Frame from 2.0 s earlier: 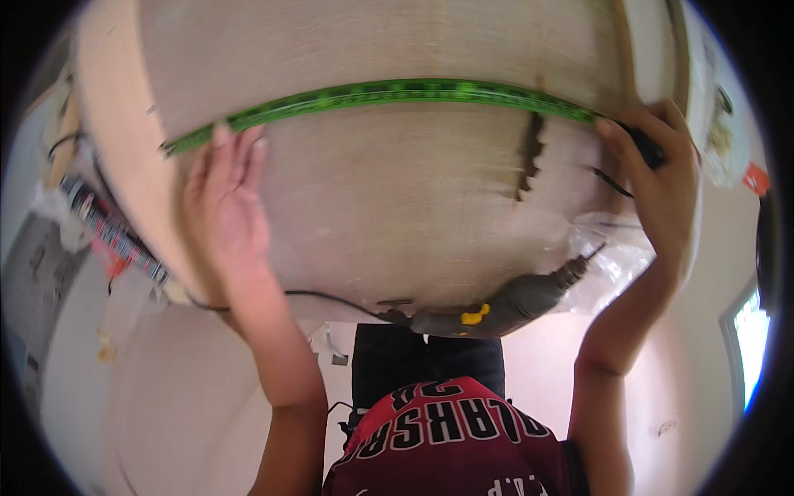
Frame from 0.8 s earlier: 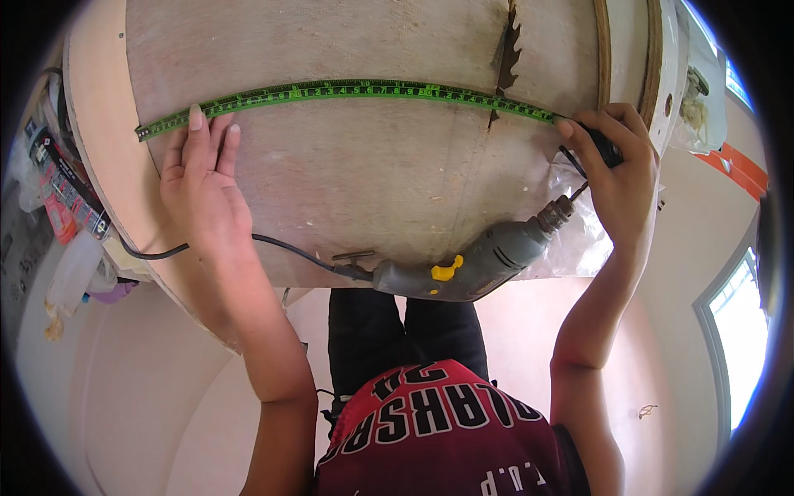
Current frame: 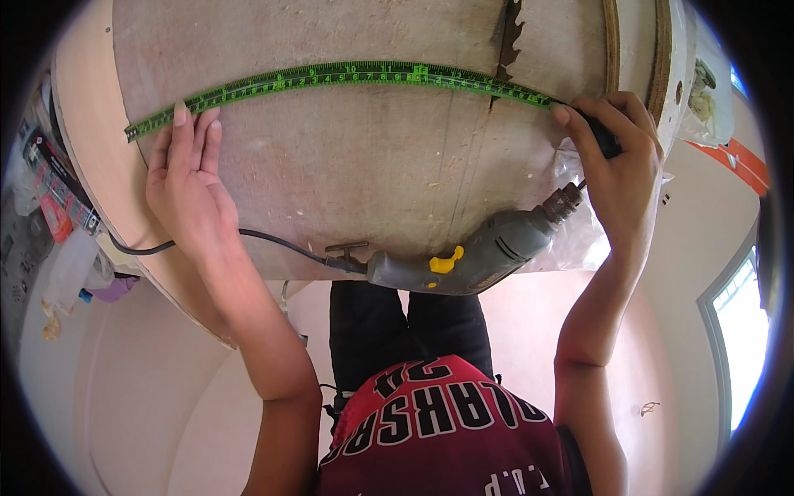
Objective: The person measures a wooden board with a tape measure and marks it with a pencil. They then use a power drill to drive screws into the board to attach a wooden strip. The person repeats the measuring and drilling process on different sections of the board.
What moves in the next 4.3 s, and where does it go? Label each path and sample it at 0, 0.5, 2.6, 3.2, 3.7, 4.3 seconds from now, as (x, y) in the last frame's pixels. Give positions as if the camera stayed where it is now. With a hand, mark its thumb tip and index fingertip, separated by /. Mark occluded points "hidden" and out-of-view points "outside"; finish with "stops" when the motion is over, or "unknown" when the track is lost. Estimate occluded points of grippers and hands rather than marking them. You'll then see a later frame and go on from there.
green tape measure with black case: (372, 72) (361, 73) (429, 65) (432, 64) (362, 75) (396, 42)
long wooden guide strip: (93, 122) (93, 122) (93, 122) (93, 122) (93, 122) (184, 103)
left hand: (181, 114)/(184, 113) (182, 116)/(186, 113) (165, 122)/(167, 115) (160, 127)/(166, 114) (123, 262)/(103, 239) (188, 293)/(193, 277)
right hand: (566, 113)/(580, 107) (563, 114)/(579, 107) (562, 110)/(577, 106) (561, 108)/(578, 99) (583, 126)/(597, 118) (591, 116)/(597, 118)

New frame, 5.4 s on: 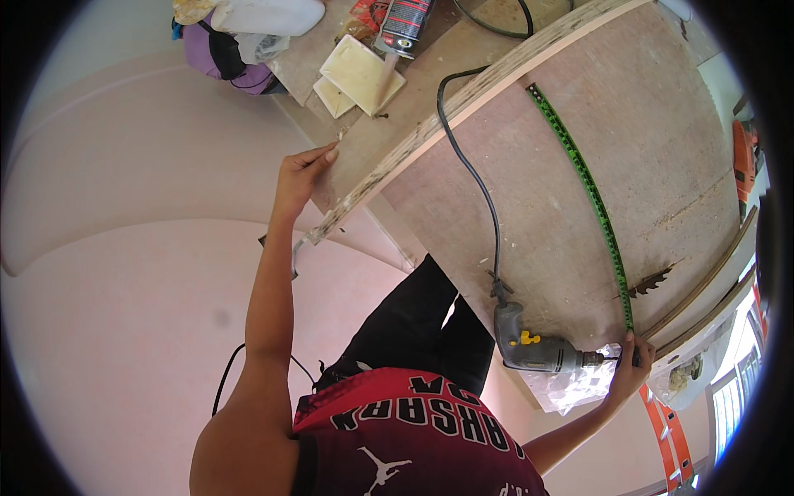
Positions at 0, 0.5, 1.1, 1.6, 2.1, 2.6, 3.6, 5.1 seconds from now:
green tape measure with black case: (599, 211) (598, 211) (597, 211) (578, 221) (583, 228) (604, 256) (616, 248) (617, 246)
long wooden guide strip: (496, 77) (495, 77) (492, 77) (618, 121) stops
left hand: (334, 154)/(335, 146) (335, 153)/(336, 145) (333, 153)/(334, 146) (428, 206)/(431, 173) (557, 164)/(544, 166) (544, 143)/(530, 142) (559, 124)/(538, 103) (557, 125)/(543, 106)
right hand: (632, 335)/(630, 340) (631, 335)/(629, 341) (631, 335)/(629, 341) (630, 338)/(632, 340) (626, 333)/(628, 336) (624, 327)/(630, 331) (629, 321)/(634, 326) (628, 317)/(636, 322)

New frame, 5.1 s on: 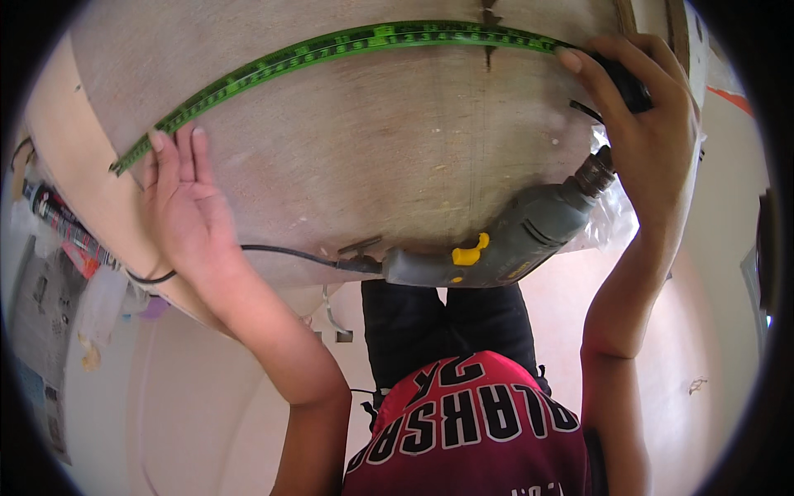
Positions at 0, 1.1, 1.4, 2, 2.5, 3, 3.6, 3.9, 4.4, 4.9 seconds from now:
green tape measure with black case: (372, 37) outside outside outside outside outside (381, 1) (368, 32) (307, 87) (356, 46)
long wooden guide strip: (74, 151) (153, 180) (156, 178) (158, 178) (161, 178) (163, 177) (161, 175) (84, 144) stops
left hand: (160, 138)/(167, 125) (255, 303)/(199, 288) stops
right hand: (572, 61)/(598, 50) (615, 63)/(623, 54) (617, 63)/(625, 57) (616, 60)/(621, 54) (613, 61)/(622, 54) (613, 61)/(621, 55) (617, 65)/(624, 63) (620, 82)/(629, 77) (586, 75)/(606, 68) (590, 73)/(610, 69)

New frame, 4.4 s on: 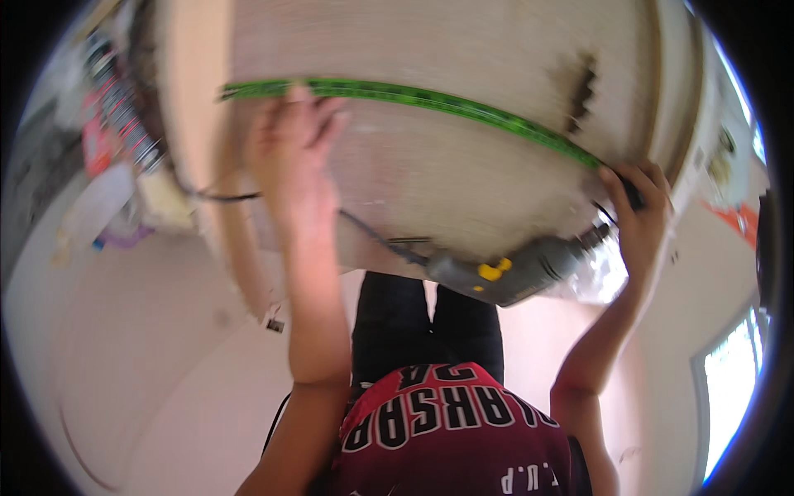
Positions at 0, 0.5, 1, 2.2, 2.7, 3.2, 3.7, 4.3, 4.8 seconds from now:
green tape measure with black case: (447, 104) (495, 98) (506, 98) (468, 94) (430, 68) (495, 101) (511, 103) stops
left hand: (298, 90)/(298, 91) (287, 58)/(284, 56) (288, 57)/(286, 53) (291, 151)/(264, 126) (239, 270)/(185, 255) (322, 60)/(313, 73) (304, 61)/(294, 66) stops
right hand: (609, 173)/(622, 172) (613, 173)/(624, 174) (609, 171)/(622, 170) (619, 185)/(633, 183) (605, 152)/(616, 151) (613, 174)/(626, 171) stops

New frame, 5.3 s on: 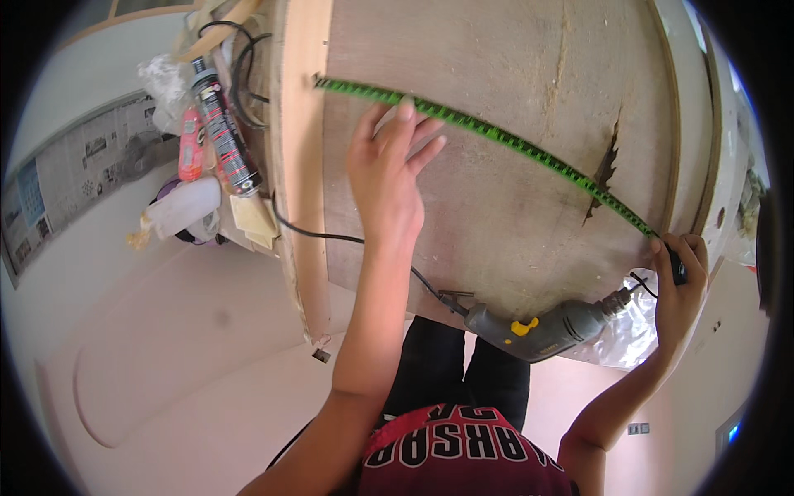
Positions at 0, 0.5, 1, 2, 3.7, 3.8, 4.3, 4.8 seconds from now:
green tape measure with black case: (509, 140) (508, 54) (545, 75) (550, 126) (597, 158) (631, 266) (505, 224) (437, 205)
left hand: (407, 110)/(403, 109) (393, 23)/(404, 38) (369, 43)/(368, 45) (347, 91)/(348, 96) (423, 8)/(425, 15) (553, 124)/(530, 125) (271, 343)/(276, 302) (192, 333)/(196, 318)
right hand: (658, 242)/(667, 239) (675, 154)/(683, 153) (670, 147)/(679, 148) (661, 178)/(673, 178) (669, 312)/(682, 270) (652, 317)/(671, 271) (489, 221)/(519, 171) (493, 233)/(547, 205)

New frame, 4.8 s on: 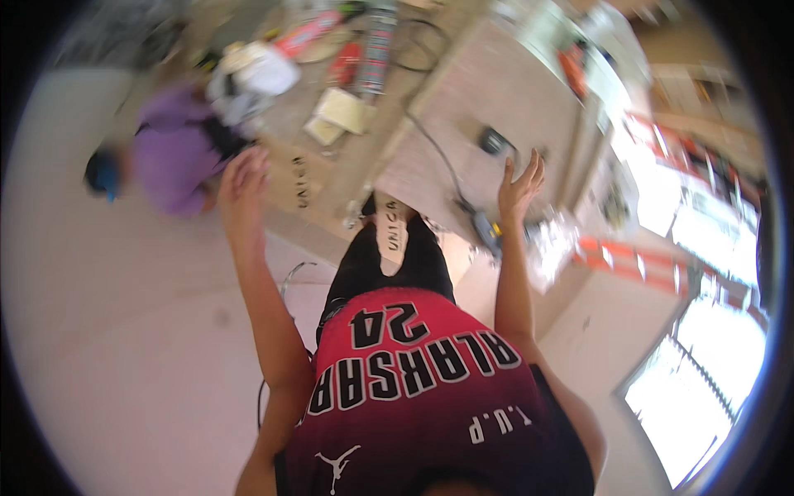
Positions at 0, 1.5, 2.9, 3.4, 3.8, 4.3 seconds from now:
gray corded power drill: (486, 231) (580, 138) (439, 116) stops
left hand: (262, 162)/(262, 153) (516, 51)/(555, 80) (378, 150)/(368, 136) (383, 137)/(379, 127) stops
right hand: (510, 165)/(537, 157) (546, 233)/(576, 164) (452, 133)/(423, 99) (445, 128)/(416, 98) stops

